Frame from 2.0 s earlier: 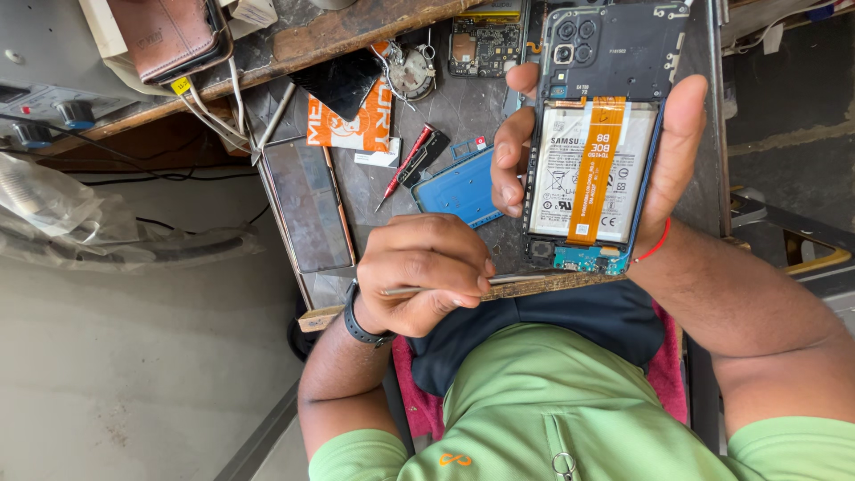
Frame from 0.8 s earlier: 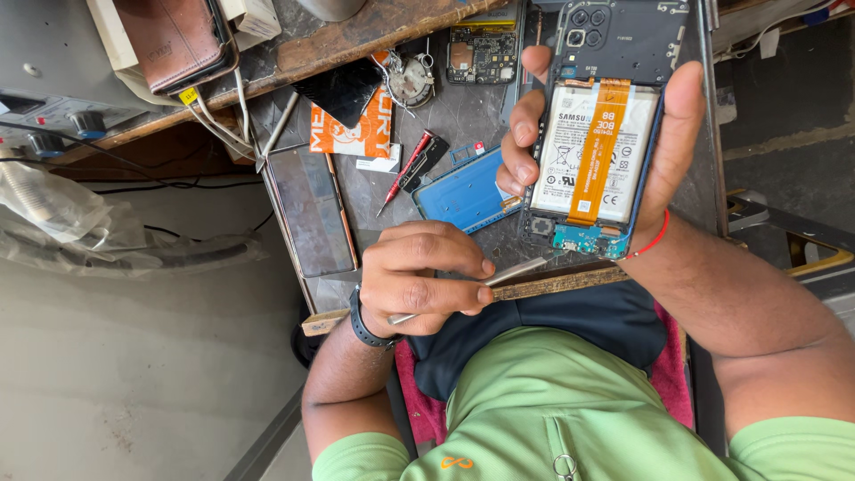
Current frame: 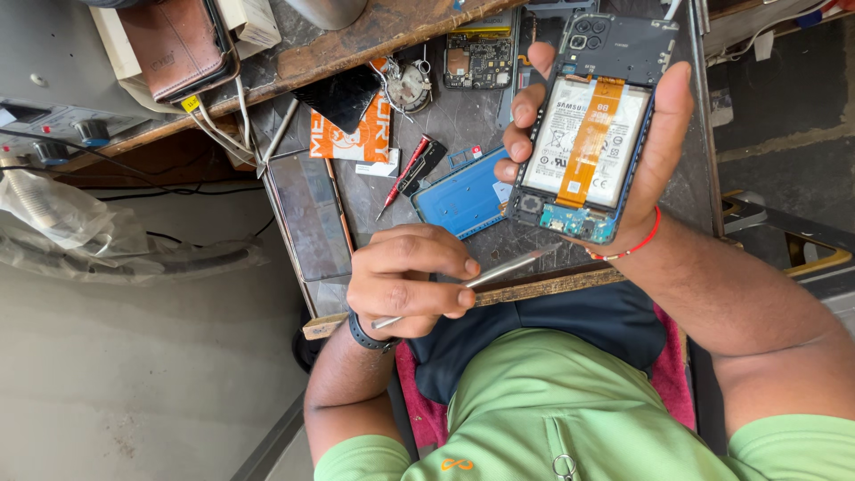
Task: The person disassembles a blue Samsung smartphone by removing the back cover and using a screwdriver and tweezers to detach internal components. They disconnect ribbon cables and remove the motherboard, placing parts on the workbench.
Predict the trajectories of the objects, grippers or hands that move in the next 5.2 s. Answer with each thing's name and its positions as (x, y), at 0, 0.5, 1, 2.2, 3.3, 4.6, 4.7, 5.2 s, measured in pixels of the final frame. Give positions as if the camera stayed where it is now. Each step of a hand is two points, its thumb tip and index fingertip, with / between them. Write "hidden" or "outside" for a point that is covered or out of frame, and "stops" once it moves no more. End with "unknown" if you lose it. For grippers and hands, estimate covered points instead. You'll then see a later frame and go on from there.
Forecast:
opened Samsung smartphone: (596, 131) (584, 130) (572, 132) (561, 134) (558, 143) (520, 177) (518, 178) (512, 180)
metal scalpel pry tool: (470, 283) (492, 284) (501, 288) (513, 300) (511, 297) (477, 205) (476, 208) (468, 211)
small teal charging circuit board: (577, 223) (567, 211) (560, 205) (557, 208) (551, 222) (526, 238) (526, 239) (513, 233)
left hand: (469, 309)/(467, 299) (504, 298)/(498, 299) (496, 298)/(511, 309) (503, 293)/(520, 314) (502, 298)/(519, 316) (507, 239)/(491, 227) (505, 240)/(489, 231) (486, 232)/(478, 233)
right hand: (704, 60)/(549, 77) (685, 58)/(544, 80) (663, 68)/(531, 90) (646, 72)/(518, 91) (632, 79)/(508, 100) (569, 97)/(469, 127) (565, 95)/(466, 129) (552, 103)/(460, 142)

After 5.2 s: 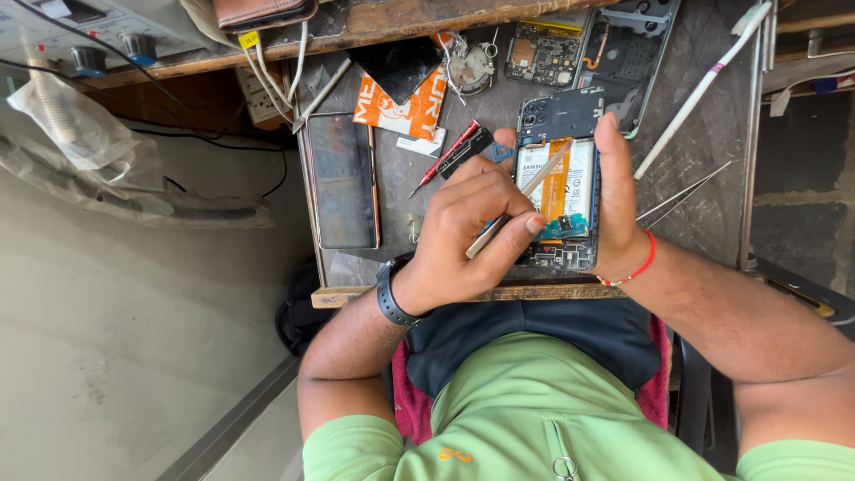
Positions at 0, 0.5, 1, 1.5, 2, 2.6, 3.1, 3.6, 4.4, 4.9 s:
opened Samsung smartphone: (560, 180) (559, 183) (561, 184) (560, 184) (561, 186) (565, 187) (571, 181) (577, 177) (611, 171) (614, 170)
metal scalpel pry tool: (521, 198) (511, 198) (511, 197) (508, 194) (501, 180) (493, 164) (540, 213) (550, 227) (557, 256) (567, 258)
small teal charging circuit board: (562, 227) (555, 226) (552, 221) (545, 218) (530, 201) (526, 195) (569, 256) (584, 268) (583, 279) (589, 278)
left hand: (535, 222)/(527, 222) (530, 215)/(517, 217) (524, 213)/(519, 217) (518, 205)/(511, 217) (494, 188)/(500, 212) (490, 192)/(494, 200) (552, 269)/(535, 247) (559, 278)/(553, 260) (558, 301)/(558, 282) (546, 297)/(572, 290)
right hand: (621, 110)/(513, 135) (621, 115)/(524, 125) (628, 115)/(519, 128) (626, 119)/(510, 132) (629, 118)/(498, 144) (635, 123)/(504, 139) (644, 117)/(515, 134) (653, 116)/(523, 132) (708, 133)/(554, 104) (714, 127)/(554, 99)

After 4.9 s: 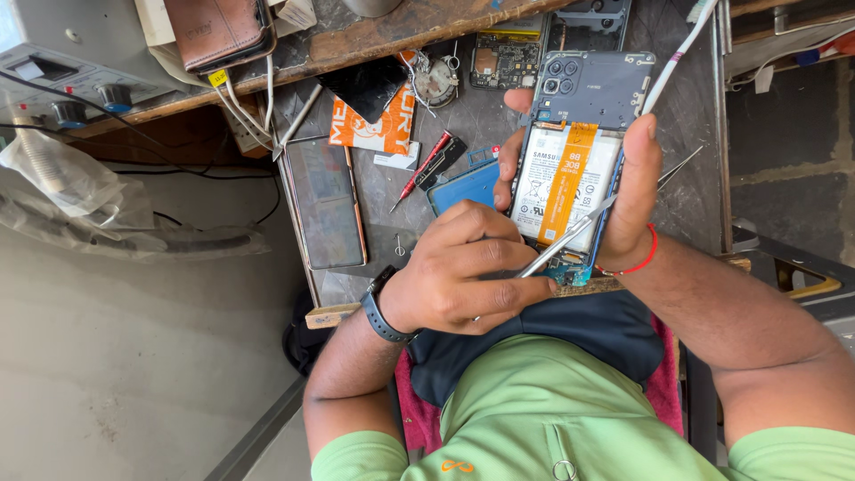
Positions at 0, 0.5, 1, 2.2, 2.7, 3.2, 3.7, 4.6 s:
opened Samsung smartphone: (578, 166) (577, 166) (590, 166) (599, 165) (614, 179) (612, 177) (550, 222) (649, 129)
metal scalpel pry tool: (544, 257) (537, 254) (542, 253) (563, 266) (490, 232) (484, 231) (464, 228) (403, 112)
small teal charging circuit board: (566, 274) (561, 269) (567, 276) (576, 281) (571, 286) (571, 284) (558, 311) (605, 249)
left hand: (528, 297)/(550, 289) (535, 288)/(547, 279) (544, 292)/(549, 282) (538, 283)/(562, 282) (524, 268)/(503, 254) (509, 275)/(493, 247) (481, 243)/(480, 234) (406, 162)/(412, 154)
right hand: (664, 116)/(516, 101) (661, 118)/(518, 101) (686, 139)/(527, 94) (696, 145)/(537, 99) (726, 171)/(546, 122) (723, 170)/(537, 123) (646, 193)/(475, 178) (790, 112)/(593, 90)

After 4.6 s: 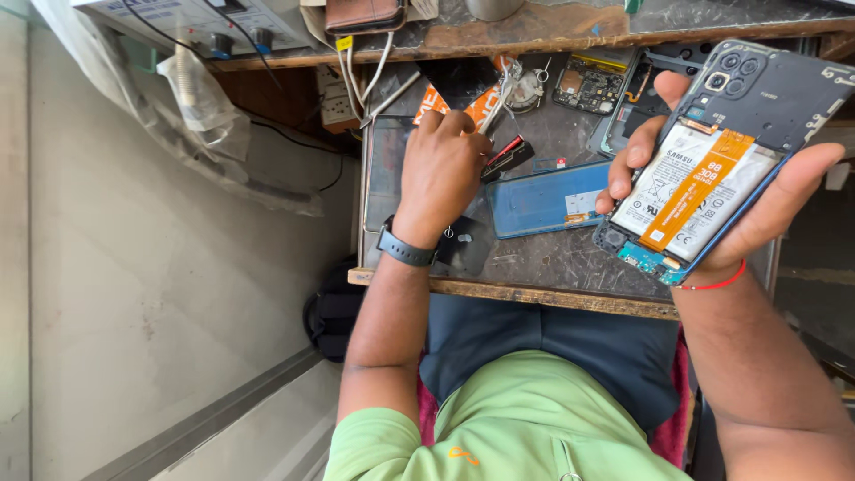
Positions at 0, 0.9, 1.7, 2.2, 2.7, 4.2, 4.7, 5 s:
opened Samsung smartphone: (715, 163) (608, 191) (584, 209) (579, 214) (580, 211) (587, 208) (590, 215) (599, 207)
metal scalpel pry tool: (492, 110) hidden (477, 128) stops
red precision screwdriver: (498, 155) (487, 118) (489, 149) (497, 154) (488, 151) (581, 463) (591, 453) (594, 463)
small teal charging circuit board: (651, 265) (611, 268) (597, 284) (593, 288) (594, 286) (594, 287) (599, 291) (604, 287)
left hand: (479, 156)/(486, 150) (491, 142)/(478, 97) (498, 154)/(477, 149) (512, 160)/(488, 152) (509, 154)/(476, 144) outside outside outside
right hand: (848, 168)/(671, 121) (682, 140)/(560, 153) (640, 159)/(540, 176) (627, 165)/(540, 179) (633, 160)/(541, 179) (637, 165)/(548, 153) (642, 170)/(553, 155) (652, 169)/(560, 154)

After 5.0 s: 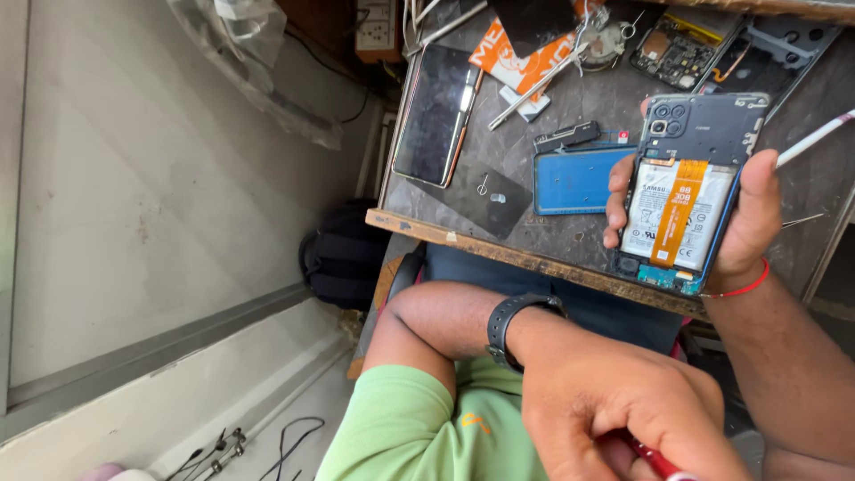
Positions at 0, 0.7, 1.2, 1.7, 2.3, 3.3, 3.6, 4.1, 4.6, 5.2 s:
opened Samsung smartphone: (688, 194) (704, 195) (697, 193) (696, 191) (690, 195) (683, 196) (677, 198) (674, 225) (707, 233) (710, 232)
red precision screwdriver: (648, 457) (603, 62) (611, 78) (621, 93) (625, 94) (615, 103) (620, 107) (617, 105) hidden hidden
small teal charging circuit board: (668, 279) (690, 284) (683, 279) (682, 277) (677, 277) (677, 278) (673, 281) (677, 304) stops
left hand: outside (609, 38)/(616, 60) (626, 85)/(622, 30) (634, 99)/(635, 74) (651, 104)/(647, 64) (649, 110)/(630, 80) (662, 119)/(643, 88) (653, 114)/(629, 90) (558, 80)/(564, 60) (562, 77)/(571, 63)
right hand: (781, 159)/(651, 127) (806, 161)/(657, 132) (795, 155)/(653, 141) (795, 155)/(650, 146) (781, 162)/(649, 148) (767, 160)/(640, 150) (758, 160)/(637, 152) (750, 180)/(628, 188) (798, 201)/(681, 170) (805, 202)/(687, 166)

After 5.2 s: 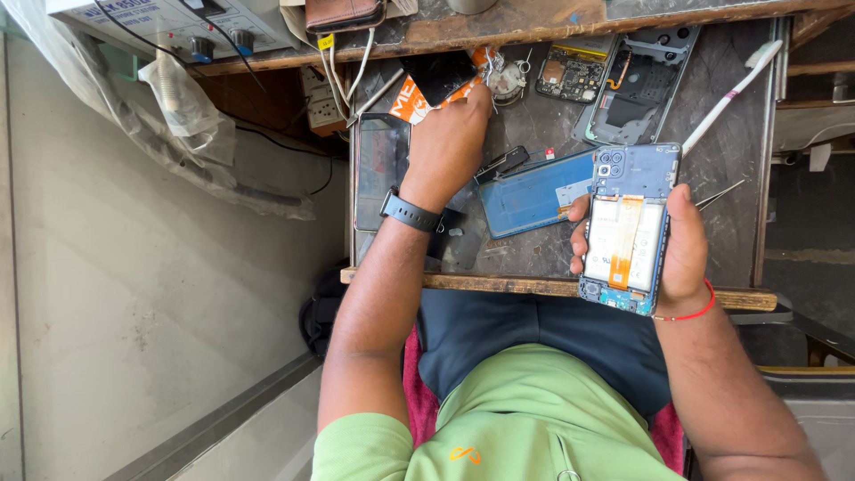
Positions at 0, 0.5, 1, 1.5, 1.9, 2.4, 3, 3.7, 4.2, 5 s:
opened Samsung smartphone: (628, 227) (623, 229) (611, 234) (610, 233) (612, 233) (610, 234) (604, 243) (602, 244) (605, 240) (609, 242)
red precision screwdriver: hidden hidden (553, 154) (567, 160) (569, 162) (573, 165) hidden hidden hidden (580, 196)
left hand: (472, 120)/(476, 108) (535, 166)/(529, 137) (557, 163)/(553, 149) (575, 168)/(556, 162) (576, 170)/(554, 168) (577, 176)/(558, 172) (552, 170)/(529, 165) (567, 169)/(535, 155) (567, 165)/(547, 153) (599, 211)/(571, 194)
right hand: (690, 184)/(594, 173) (677, 185)/(591, 180) (655, 188)/(592, 158) (653, 188)/(590, 163) (655, 187)/(591, 161) (655, 189)/(591, 161) (639, 189)/(583, 178) (639, 190)/(576, 175) (644, 194)/(578, 172) (649, 193)/(577, 189)

